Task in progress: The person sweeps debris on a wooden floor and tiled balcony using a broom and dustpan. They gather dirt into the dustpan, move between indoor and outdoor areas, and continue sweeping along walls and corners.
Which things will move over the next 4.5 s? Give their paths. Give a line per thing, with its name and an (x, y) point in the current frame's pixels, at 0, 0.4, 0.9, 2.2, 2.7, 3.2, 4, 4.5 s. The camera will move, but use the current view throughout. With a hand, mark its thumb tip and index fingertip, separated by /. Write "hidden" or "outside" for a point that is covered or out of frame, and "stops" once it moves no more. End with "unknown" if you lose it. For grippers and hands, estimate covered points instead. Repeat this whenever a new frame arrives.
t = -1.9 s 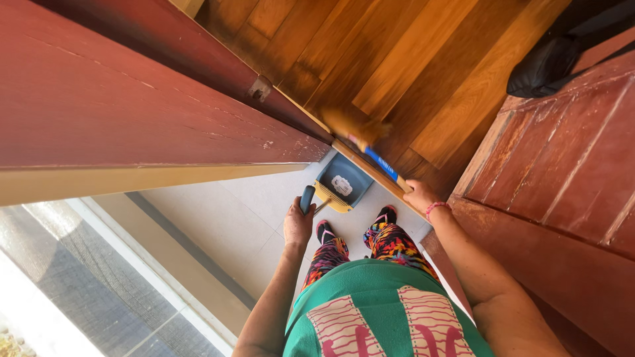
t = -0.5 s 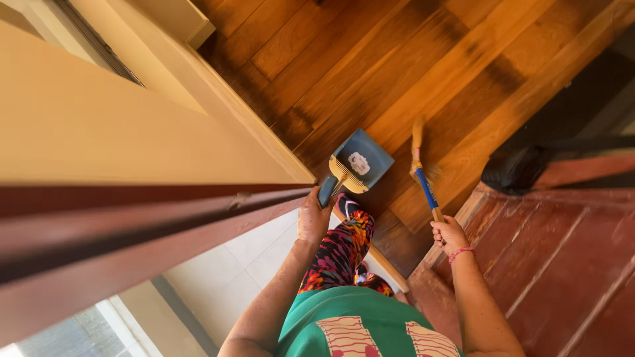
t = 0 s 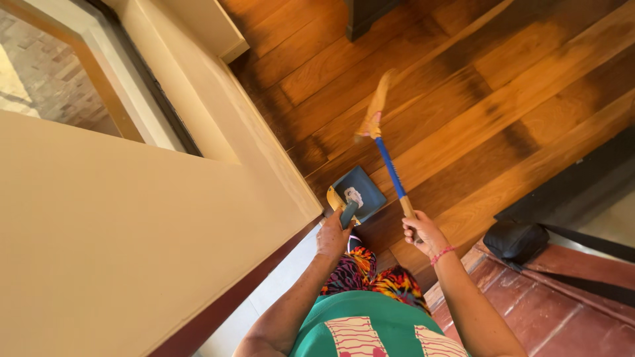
straw broom with blue handle: (379, 142) (313, 150) (367, 106) (384, 11) (502, 6) (582, 40) outside (553, 31)
blue and yellow long-handled dustpan: (352, 198) (347, 186) (363, 157) (374, 18) outside outside outside outside
left hand: (354, 222)/(343, 212) (347, 219)/(338, 213) (348, 199)/(339, 193) (348, 52)/(341, 47) outside outside outside outside
right hand: (405, 218)/(407, 215) (355, 192)/(354, 189) (397, 137)/(395, 133) (405, 40)/(403, 40) (530, 44)/(527, 44) (571, 94)/(578, 96) outside (522, 48)/(521, 57)

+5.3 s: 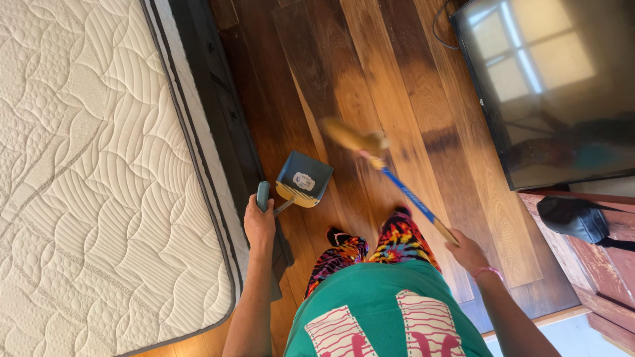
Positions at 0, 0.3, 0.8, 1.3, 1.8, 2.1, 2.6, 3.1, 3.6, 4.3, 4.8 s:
straw broom with blue handle: (384, 170) (463, 200) (451, 123) (395, 46) (299, 43) (317, 33) (309, 35) (378, 31) (434, 73) outside outside
blue and yellow long-handled dustpan: (302, 182) (303, 149) (303, 64) (275, 23) (248, 7) outside outside outside outside outside outside
left hand: (271, 198)/(261, 197) (270, 162)/(258, 157) (262, 78)/(251, 79) (237, 27)/(226, 26) (212, 3)/(204, 4) (216, 5)/(206, 3) (211, 5)/(204, 1) outside outside outside outside
right hand: (442, 241)/(445, 227) (464, 232)/(462, 240) (444, 134)/(441, 141) (398, 73)/(398, 80) (324, 65)/(325, 69) (363, 68)/(366, 71) (331, 61)/(334, 59) (416, 95)/(419, 100) (426, 91)/(422, 98) outside outside

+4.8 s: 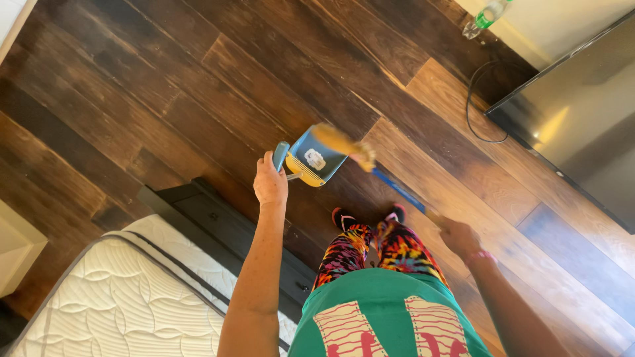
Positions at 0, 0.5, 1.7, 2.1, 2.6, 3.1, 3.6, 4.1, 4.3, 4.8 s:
straw broom with blue handle: (375, 172) (463, 171) (339, 43) (370, 7) outside outside outside outside outside outside
blue and yellow long-handled dustpan: (313, 161) (314, 114) (254, 10) outside outside outside outside outside outside outside
left hand: (280, 165)/(271, 152) (273, 132)/(263, 118) (221, 16)/(214, 4) outside outside outside outside outside outside outside
right hand: (441, 231)/(437, 216) (462, 198)/(461, 211) (381, 100)/(385, 96) (377, 46)/(380, 51) outside outside (411, 16)/(410, 12) outside outside outside

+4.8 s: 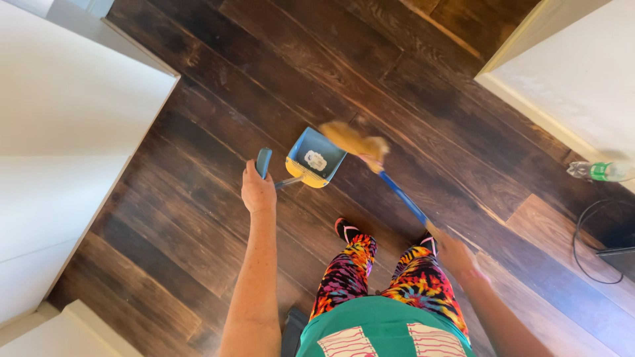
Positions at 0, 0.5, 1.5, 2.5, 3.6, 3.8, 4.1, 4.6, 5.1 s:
straw broom with blue handle: (382, 174) (451, 215) (437, 66) (357, 93) (301, 92) (264, 150) (261, 175) (274, 157) (222, 115)
blue and yellow long-handled dustpan: (313, 162) (307, 165) (291, 149) (257, 144) (196, 188) (194, 202) (194, 205) (184, 213) (173, 206)
left hand: (265, 172)/(254, 162) (269, 170)/(259, 163) (240, 171)/(228, 161) (214, 166)/(202, 154) (162, 251)/(149, 241) (168, 254)/(155, 246) (159, 252)/(147, 248) (162, 251)/(151, 249) (166, 252)/(156, 254)
right hand: (438, 241)/(435, 226) (455, 241)/(458, 246) (456, 104)/(459, 105) (405, 129)/(413, 131) (332, 124)/(333, 118) (302, 167)/(298, 162) (326, 175)/(327, 170) (310, 170)/(314, 166) (281, 116)/(284, 111)

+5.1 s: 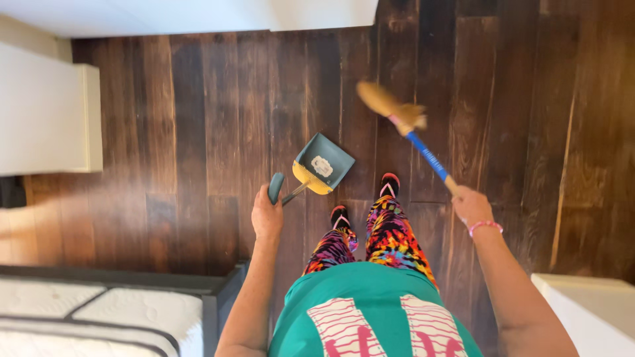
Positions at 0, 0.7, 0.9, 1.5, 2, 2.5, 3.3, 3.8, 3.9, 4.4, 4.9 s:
straw broom with blue handle: (411, 136) (366, 149) (384, 114) (359, 139) (388, 101) (328, 112) (265, 89) (262, 168) (266, 144) (267, 120) (264, 62)
blue and yellow long-handled dustpan: (319, 168) (326, 141) (323, 144) (311, 146) (296, 147) (252, 178) (215, 199) (206, 205) (210, 202) (222, 193) (221, 181)
left hand: (279, 193)/(269, 185) (300, 151)/(292, 142) (301, 154)/(294, 146) (300, 153)/(290, 144) (291, 173)/(283, 161) (249, 217)/(238, 214) (221, 208)/(204, 207) (221, 207)/(204, 207) (223, 208)/(206, 207) (220, 209)/(209, 210) (210, 208)/(201, 210)
right hand: (454, 197)/(456, 193) (433, 161)/(434, 161) (466, 131)/(465, 125) (423, 149)/(424, 145) (439, 129)/(443, 125) (363, 129)/(365, 126) (304, 96)/(306, 92) (324, 144)/(319, 136) (333, 122)/(329, 114) (297, 107)/(299, 106) (319, 40)/(319, 37)

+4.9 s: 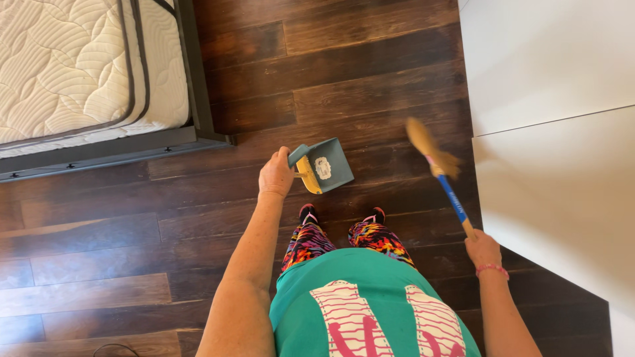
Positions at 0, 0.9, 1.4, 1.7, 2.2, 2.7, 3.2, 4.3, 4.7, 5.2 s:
straw broom with blue handle: (442, 178) (416, 149) (425, 130) (381, 111) (427, 65) (396, 35) (427, 1) outside outside outside
blue and yellow long-handled dustpan: (320, 169) (345, 162) (340, 108) (331, 95) (328, 79) (352, 61) (347, 6) outside outside outside
left hand: (291, 161)/(287, 154) (287, 155)/(281, 141) (307, 125)/(300, 110) (308, 95)/(300, 83) (309, 91)/(298, 80) (303, 80)/(293, 70) (319, 37)/(304, 22) outside outside outside
right hand: (467, 238)/(470, 234) (470, 215)/(471, 203) (442, 165)/(441, 162) (443, 155)/(443, 148) (447, 95)/(448, 97) (486, 57)/(480, 50) (460, 19)/(460, 23) outside outside outside

